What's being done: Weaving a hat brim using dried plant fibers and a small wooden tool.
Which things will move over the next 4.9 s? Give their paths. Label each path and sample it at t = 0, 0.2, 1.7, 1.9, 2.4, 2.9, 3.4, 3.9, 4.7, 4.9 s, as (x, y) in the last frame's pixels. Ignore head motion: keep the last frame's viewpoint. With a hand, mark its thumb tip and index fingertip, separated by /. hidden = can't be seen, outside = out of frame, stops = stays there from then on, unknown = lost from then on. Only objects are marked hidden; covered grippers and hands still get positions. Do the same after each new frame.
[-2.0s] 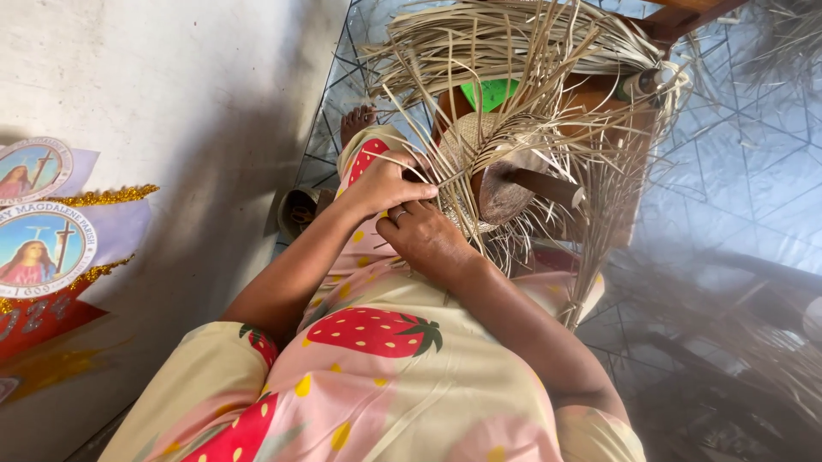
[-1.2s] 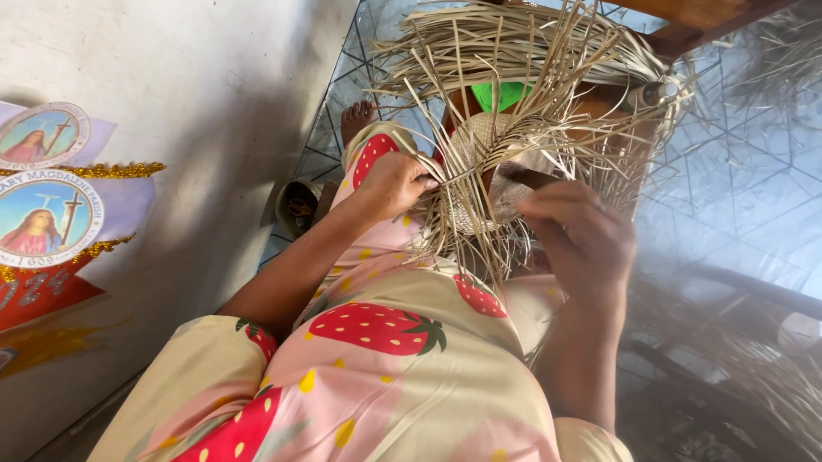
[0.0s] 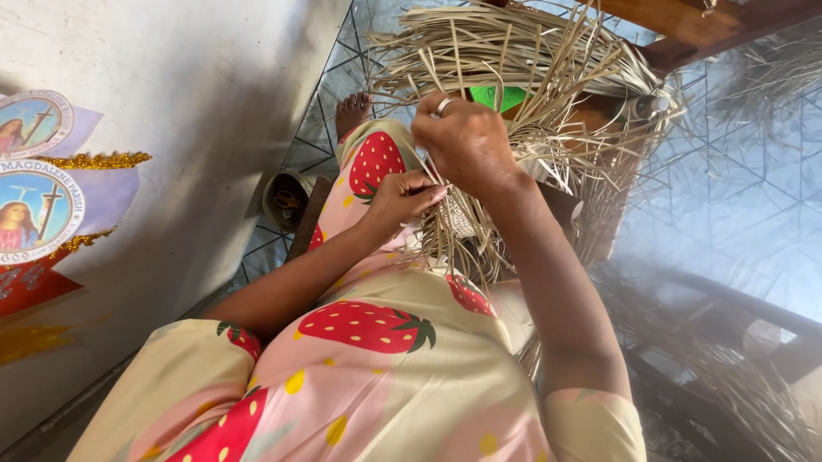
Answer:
partly woven straw hat: (480, 193) (481, 179) (479, 179) (481, 179) (479, 178) (482, 178) (484, 176) stops
right hand: (422, 129)/(426, 133) (496, 108)/(503, 118) (447, 193)/(454, 186) (438, 192)/(453, 195) (446, 203)/(442, 203) (438, 180)/(442, 175) (443, 182)/(435, 177) (432, 172)/(428, 167) (453, 199)/(446, 188) (445, 182)/(444, 177)

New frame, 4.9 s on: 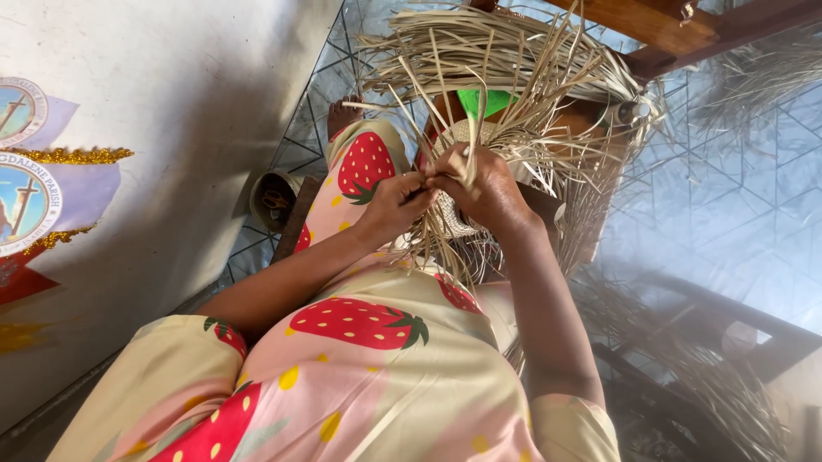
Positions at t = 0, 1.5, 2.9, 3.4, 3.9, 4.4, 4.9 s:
left hand: (432, 196)/(432, 200) (439, 187)/(441, 188) (453, 182)/(453, 176) (453, 180)/(454, 176) (459, 178)/(457, 170) (455, 181)/(450, 175) (459, 176)/(460, 162)
right hand: (430, 181)/(429, 176) (449, 182)/(451, 176) (458, 169)/(464, 165) (457, 155)/(456, 158) (453, 163)/(467, 161) (464, 213)/(468, 213) (485, 180)/(496, 185)

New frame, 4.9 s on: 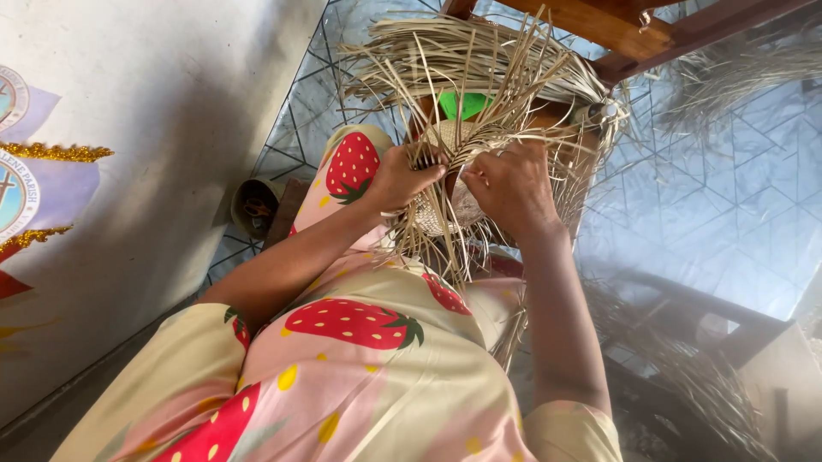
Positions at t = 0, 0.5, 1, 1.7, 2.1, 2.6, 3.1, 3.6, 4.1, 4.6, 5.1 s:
small bundle of dried fibers: (565, 216) (565, 216) (565, 216) (565, 216) (565, 216) (590, 298) (607, 325) (597, 329) (634, 355) (616, 343) (586, 333)
single dried fiber strip: hidden hidden hidden hidden hidden hidden hidden hidden hidden (643, 256) (651, 207)
left hand: (443, 173)/(444, 159) (430, 178)/(428, 173) (431, 159)/(409, 149) (322, 109)/(329, 102) (479, 238)/(505, 195) (551, 211)/(565, 190) (617, 210)/(622, 216) (556, 205)/(562, 212) (639, 226)/(687, 199) (614, 237)/(630, 221) (680, 119)/(675, 131)
right hand: (468, 174)/(479, 179) (474, 145)/(445, 163) (414, 232)/(408, 229) (534, 290)/(528, 281) (567, 306)/(567, 302) (531, 315)/(537, 327) (535, 348)/(544, 360) (532, 354)/(543, 368) (560, 378)/(568, 393) (557, 375)/(566, 389) (549, 366)/(555, 380)

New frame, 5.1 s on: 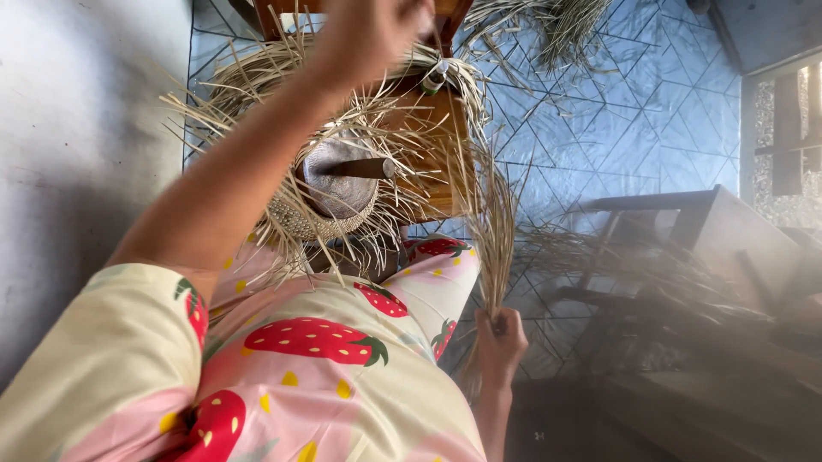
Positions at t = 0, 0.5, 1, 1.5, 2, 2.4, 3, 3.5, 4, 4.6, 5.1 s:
small bundle of dried fibers: (495, 269) (416, 242) stops
single dried fiber strip: (456, 128) (365, 161) (407, 259) (334, 246) (389, 239) (368, 246) (349, 213) (264, 160) (289, 173) (301, 174) (250, 196)
left hand: (430, 43)/(431, 54) (335, 108)/(322, 123) (403, 282)/(389, 296) (292, 244)/(287, 254) (349, 216)/(347, 203) (333, 223)/(326, 224) (287, 231)/(301, 230) outside/(2, 205) (259, 195)/(276, 178) (222, 207)/(228, 213) (205, 232)/(200, 241)
right hand: (481, 315)/(491, 326) (461, 271)/(468, 262) (417, 269)/(412, 261) (520, 237)/(520, 217) (400, 268)/(396, 276) (402, 275)/(395, 278) (390, 203)/(389, 198) (511, 105)/(513, 109) (299, 176)/(309, 163) (381, 141)/(385, 138) (293, 173)/(291, 175)

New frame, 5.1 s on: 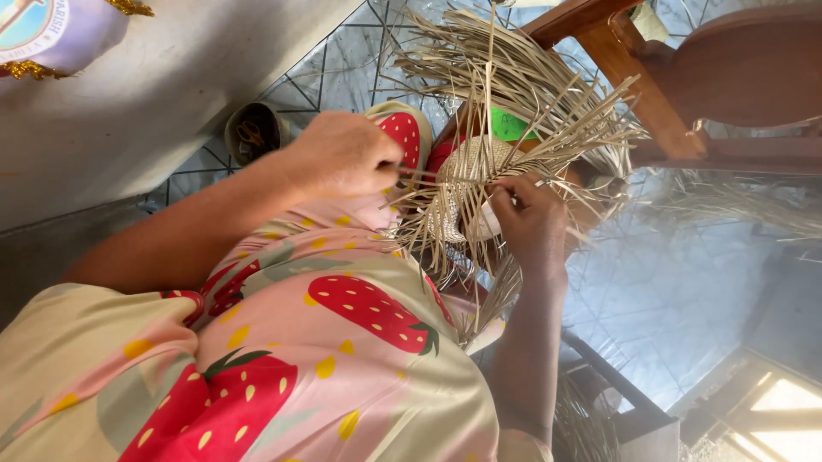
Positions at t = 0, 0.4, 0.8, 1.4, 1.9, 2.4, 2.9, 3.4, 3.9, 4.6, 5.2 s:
left hand: (393, 174)/(379, 175) (448, 184)/(444, 186) (443, 188)/(444, 186) (439, 176)/(442, 166) (444, 188)/(450, 180) stops
right hand: (494, 191)/(490, 191) (468, 192)/(468, 181) (472, 189)/(473, 189) (466, 186)/(464, 190) (473, 183)/(470, 186) (449, 170)/(455, 170) (465, 173)/(470, 172) (465, 181)/(470, 184) (455, 169)/(458, 171) (485, 187)/(479, 183) (498, 207)/(499, 182)

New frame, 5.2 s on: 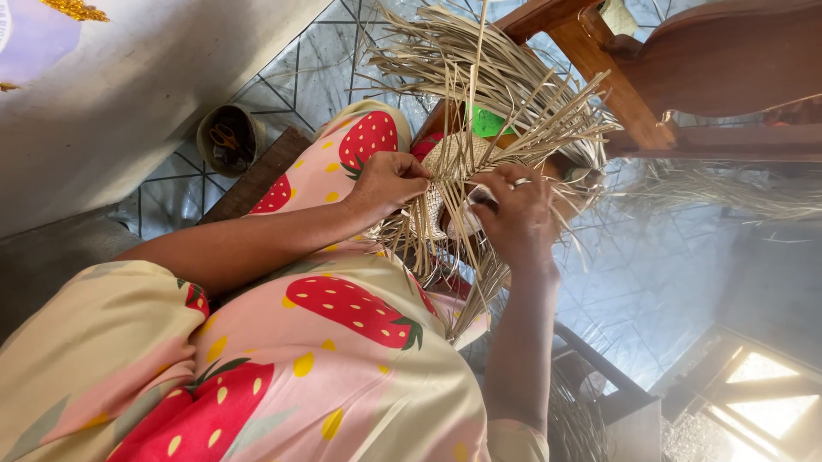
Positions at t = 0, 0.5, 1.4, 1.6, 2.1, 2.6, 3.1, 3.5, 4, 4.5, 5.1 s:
left hand: (423, 186)/(429, 182) (423, 178)/(424, 175) (422, 188)/(428, 180) (424, 189)/(431, 183) (427, 193)/(432, 186) (431, 183)/(430, 182) (435, 180)/(430, 184) (439, 183)/(436, 182) (443, 181)/(438, 180) (443, 179)/(446, 179) (453, 179)/(450, 180)
right hand: (478, 204)/(477, 179) (464, 193)/(460, 188) (442, 192)/(441, 177) (435, 186)/(432, 176) (441, 184)/(437, 181) (437, 199)/(437, 191) (439, 190)/(435, 188) (441, 174)/(446, 153) (445, 170)/(444, 164) (454, 171)/(451, 166) (457, 185)/(459, 181)

